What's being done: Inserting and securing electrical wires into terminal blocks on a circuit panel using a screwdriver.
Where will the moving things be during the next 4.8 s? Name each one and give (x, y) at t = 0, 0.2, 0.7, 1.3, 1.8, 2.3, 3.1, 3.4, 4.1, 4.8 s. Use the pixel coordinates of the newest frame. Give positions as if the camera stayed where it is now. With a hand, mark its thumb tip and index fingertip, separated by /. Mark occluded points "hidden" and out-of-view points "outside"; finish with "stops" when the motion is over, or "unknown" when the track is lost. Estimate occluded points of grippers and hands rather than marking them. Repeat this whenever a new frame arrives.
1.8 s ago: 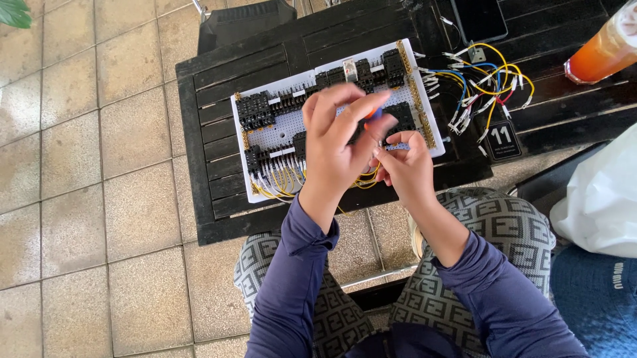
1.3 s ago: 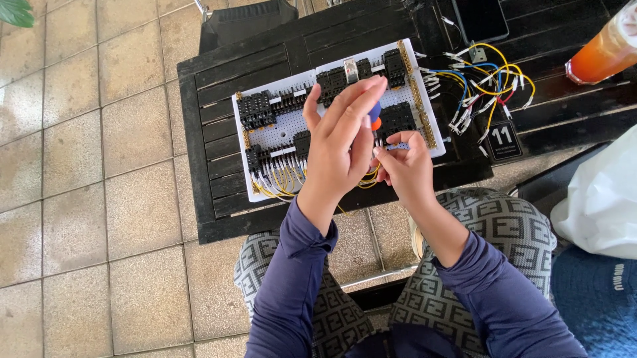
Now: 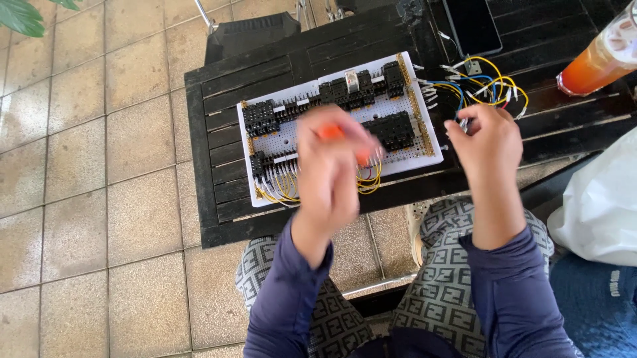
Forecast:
orange and blue screwdriver: (346, 143) (429, 289) (439, 343) (352, 194) (316, 131) (318, 128) (342, 134) (342, 130) (343, 131) (346, 136)
black wire with white ferrules: hidden hidden (471, 107) (464, 125) (456, 90) (382, 144) (371, 174) stops
left hand: (350, 154)/(375, 155) (414, 351)/(457, 316) outside/(447, 351) outside (319, 136)/(305, 107) (324, 132)/(307, 101) (353, 131)/(354, 110) (353, 132)/(359, 112) (349, 129)/(356, 98) (363, 130)/(356, 99)
right hand: (450, 125)/(462, 118) (450, 138)/(450, 142) (496, 87)/(496, 89) (446, 138)/(455, 129) (466, 102)/(468, 104) (394, 154)/(393, 144) (367, 163)/(364, 167) (368, 162)/(367, 165) (367, 161)/(366, 172) (365, 163)/(363, 169)

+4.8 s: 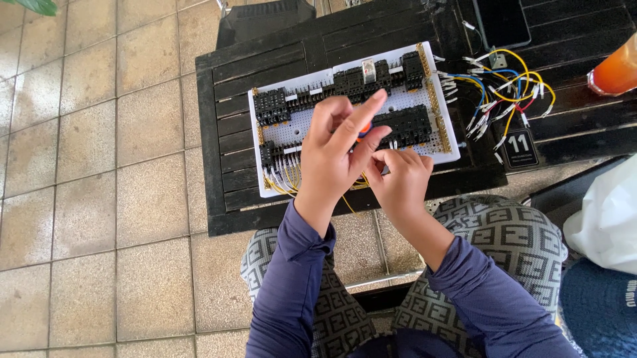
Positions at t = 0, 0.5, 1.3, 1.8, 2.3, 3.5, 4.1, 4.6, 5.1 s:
orange and blue screwdriver: (363, 130) (359, 123) (363, 125) (371, 121) (363, 121) (369, 121) (396, 129) stops
black wire with white ferrules: (383, 169) (384, 169) (385, 170) (384, 170) (386, 186) (393, 180) stops
left hand: (380, 124)/(376, 91) (359, 125)/(367, 88) (382, 130)/(375, 96) (377, 126)/(388, 99) (368, 121)/(372, 94) (380, 124)/(383, 95) (405, 135)/(408, 111) (408, 134)/(411, 110) (407, 134)/(412, 107)
right hand: (378, 158)/(376, 165) (374, 158)/(374, 163) (370, 163)/(373, 161) (370, 165)/(371, 161) (387, 193)/(395, 173) (403, 170)/(413, 157) (402, 159)/(400, 159) stops

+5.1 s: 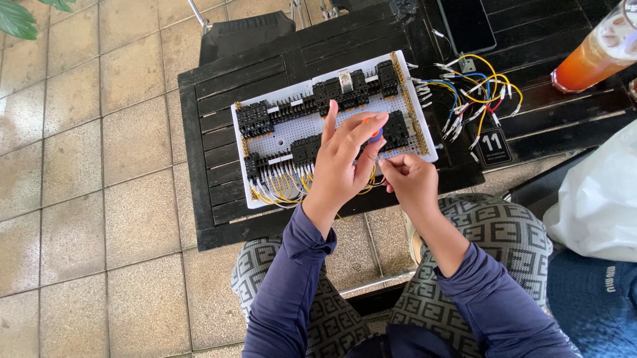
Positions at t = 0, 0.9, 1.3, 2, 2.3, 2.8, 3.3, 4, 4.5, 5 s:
orange and blue screwdriver: (375, 135) (380, 133) (378, 133) (378, 134) (383, 121) (382, 126) (387, 134) (386, 128) (382, 131) (384, 122)
left hand: (382, 140)/(384, 115) (384, 137)/(390, 110) (383, 139)/(389, 112) (388, 140)/(384, 111) (394, 127)/(392, 99) (382, 128)/(399, 99) (406, 137)/(410, 107) (404, 134)/(401, 99) (401, 130)/(399, 116) (393, 126)/(399, 96)

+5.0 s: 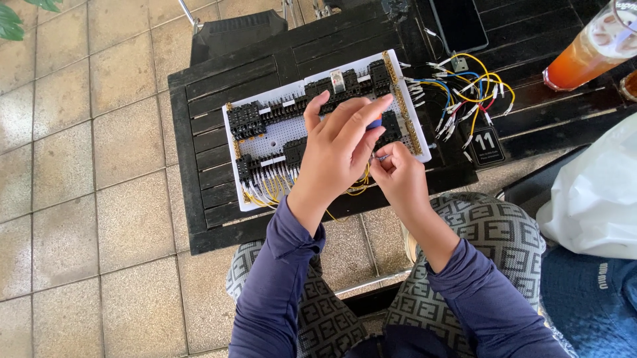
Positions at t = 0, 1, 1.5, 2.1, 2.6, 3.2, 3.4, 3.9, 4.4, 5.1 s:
orange and blue screwdriver: (375, 123) (366, 120) (382, 121) (317, 109) (323, 108) (313, 106) (307, 104) (312, 105) (311, 107) (323, 108)
blue wire with white ferrules: (469, 74) (469, 74) (473, 81) (477, 73) (524, 45) (478, 95) (364, 141) (339, 166) (337, 170) (332, 171)
left hand: (384, 128)/(390, 98) (378, 133)/(370, 104) (393, 134)/(380, 112) (330, 117)/(302, 71) (336, 117)/(314, 74) (328, 116)/(297, 73) (322, 111)/(291, 72) (331, 117)/(302, 75) (330, 116)/(301, 78) (338, 117)/(317, 79)
right hand: (374, 162)/(377, 159) (481, 110)/(480, 104) (477, 86)/(478, 80) (472, 69)/(473, 67) (525, 47)/(526, 46) (456, 82)/(449, 90) (374, 147)/(373, 142) (365, 161)/(369, 173) (362, 165)/(370, 184) (354, 171)/(361, 187)

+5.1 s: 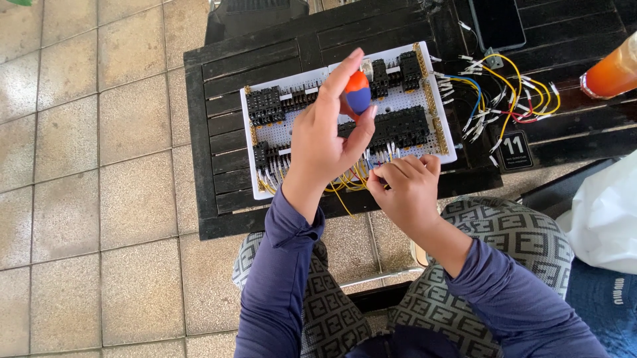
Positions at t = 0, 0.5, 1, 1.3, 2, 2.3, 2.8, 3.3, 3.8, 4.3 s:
orange and blue screwdriver: (358, 97) (360, 99) (360, 99) (360, 99) (363, 107) (362, 110) (364, 119) (371, 120) (368, 110) (380, 114)
blue wire with white ferrules: (372, 167) (374, 166) (374, 166) (373, 166) (373, 166) (371, 165) (371, 165) (371, 166) (392, 180) (390, 180)
left hand: (372, 109)/(357, 66) (373, 111)/(363, 68) (372, 111)/(362, 69) (372, 112)/(362, 70) (370, 119)/(378, 81) (360, 113)/(374, 76) (366, 122)/(383, 96) (377, 114)/(386, 91) (378, 115)/(383, 73) (391, 122)/(398, 83)
right hand: (376, 167)/(383, 184) (382, 167)/(386, 182) (383, 165)/(386, 182) (378, 163)/(385, 180) (380, 165)/(383, 175) (379, 167)/(380, 173) (380, 166)/(380, 172) (379, 164)/(386, 180) (425, 157)/(433, 158) (406, 156)/(408, 154)

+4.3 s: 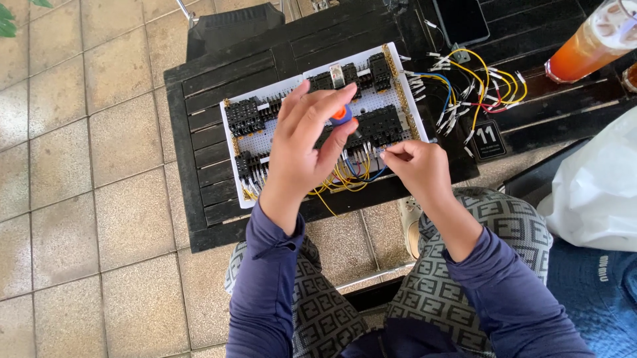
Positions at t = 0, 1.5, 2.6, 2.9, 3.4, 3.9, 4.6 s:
orange and blue screwdriver: (341, 117) (389, 135) (383, 127) (381, 127) (380, 126) (378, 125) (381, 119)
left hand: (355, 123)/(353, 87) (398, 135)/(408, 109) (391, 131)/(399, 102) (390, 129)/(398, 100) (399, 134)/(406, 112) (398, 127)/(389, 92) (414, 125)/(397, 107)
right hand: (384, 154)/(385, 152) (391, 145)/(390, 154) (385, 149)/(386, 149) (388, 151)/(388, 149) (391, 152)/(389, 155) (390, 151)/(390, 154) (391, 155)/(394, 164)

